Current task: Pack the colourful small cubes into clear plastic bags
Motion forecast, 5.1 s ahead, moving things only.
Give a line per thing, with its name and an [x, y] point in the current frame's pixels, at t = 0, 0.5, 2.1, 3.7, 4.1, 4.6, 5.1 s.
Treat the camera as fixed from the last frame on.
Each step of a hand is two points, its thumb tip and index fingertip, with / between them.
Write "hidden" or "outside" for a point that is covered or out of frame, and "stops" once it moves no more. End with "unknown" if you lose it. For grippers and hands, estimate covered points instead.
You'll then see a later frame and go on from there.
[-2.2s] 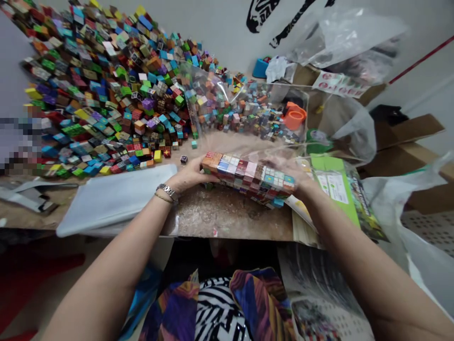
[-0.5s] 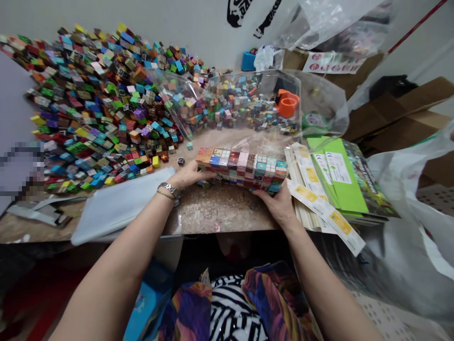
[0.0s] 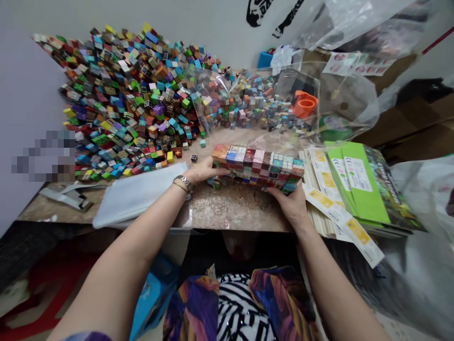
left hand: [230, 172]/[232, 162] [232, 173]/[234, 164] [237, 164]/[240, 157] unknown
right hand: [266, 186]/[281, 173] [267, 186]/[282, 171] [275, 170]/[281, 163] [271, 161]/[275, 168] [277, 162]/[280, 162] [258, 161]/[261, 147] [245, 159]/[247, 146]

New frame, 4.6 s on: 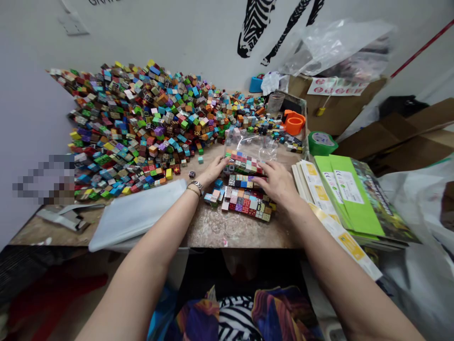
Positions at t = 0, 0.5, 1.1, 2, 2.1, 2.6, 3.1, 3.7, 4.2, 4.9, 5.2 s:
left hand: [229, 157]/[231, 158] [230, 162]/[230, 156] [232, 178]/[228, 155] [227, 166]/[231, 161] [227, 166]/[230, 162] [225, 167]/[229, 162] [224, 168]/[226, 164] [223, 168]/[225, 170] [222, 169]/[223, 171] stops
right hand: [253, 177]/[256, 163] [241, 175]/[243, 162] [240, 171]/[240, 158] [234, 168]/[240, 165] [233, 168]/[240, 165] [229, 168]/[234, 161] [230, 167]/[234, 161] [230, 170]/[232, 161] [233, 172]/[238, 163] [228, 168]/[232, 159] [227, 168]/[230, 158]

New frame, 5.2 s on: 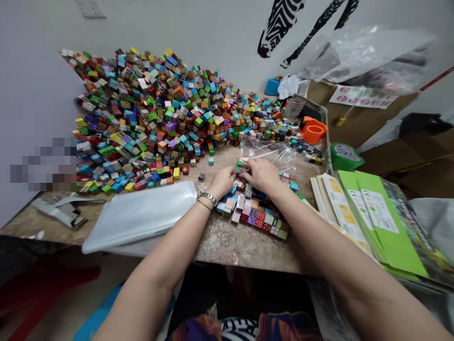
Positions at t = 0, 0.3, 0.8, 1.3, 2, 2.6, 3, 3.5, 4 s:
left hand: [232, 175]/[235, 178] [234, 179]/[236, 182] [231, 179]/[235, 181] [242, 173]/[247, 168] [250, 174]/[252, 176] [259, 174]/[258, 175] [260, 174]/[261, 175] [274, 173]/[273, 175] [274, 172]/[272, 176]
right hand: [241, 173]/[245, 163] [245, 171]/[246, 162] [266, 177]/[268, 174] [272, 180]/[272, 175] [269, 175]/[273, 167] [282, 184]/[283, 171] stops

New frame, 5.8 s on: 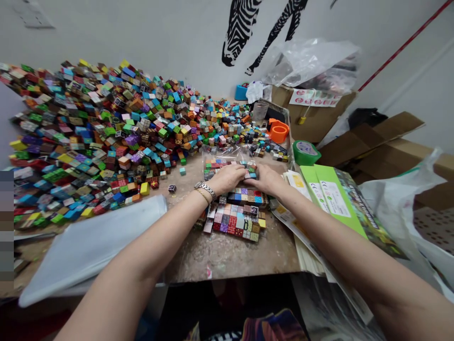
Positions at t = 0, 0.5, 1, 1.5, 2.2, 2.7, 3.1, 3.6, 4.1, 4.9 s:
left hand: [245, 176]/[244, 179] [243, 179]/[242, 180] [222, 167]/[216, 156] [219, 171]/[217, 162] [219, 172]/[217, 163] [212, 173]/[211, 167] [209, 192]/[208, 179] [206, 193]/[206, 182] [214, 192]/[207, 182] [209, 181]/[211, 182]
right hand: [246, 179]/[251, 168] [245, 172]/[255, 170] [244, 175]/[253, 165] [246, 172]/[253, 165] [248, 178]/[254, 167] [270, 187]/[268, 181] [259, 182]/[255, 178] [245, 180]/[245, 179] [229, 178]/[232, 180] [216, 193]/[216, 190]

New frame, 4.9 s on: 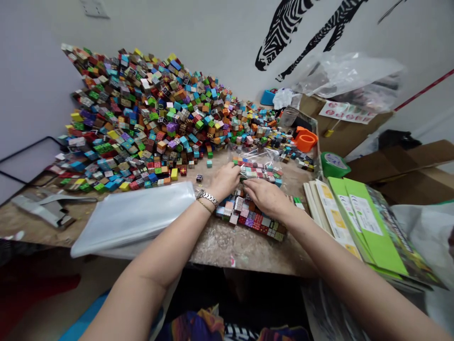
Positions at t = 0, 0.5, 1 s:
right hand: [245, 187]/[242, 185] [232, 191]/[236, 175] [229, 186]/[232, 171]

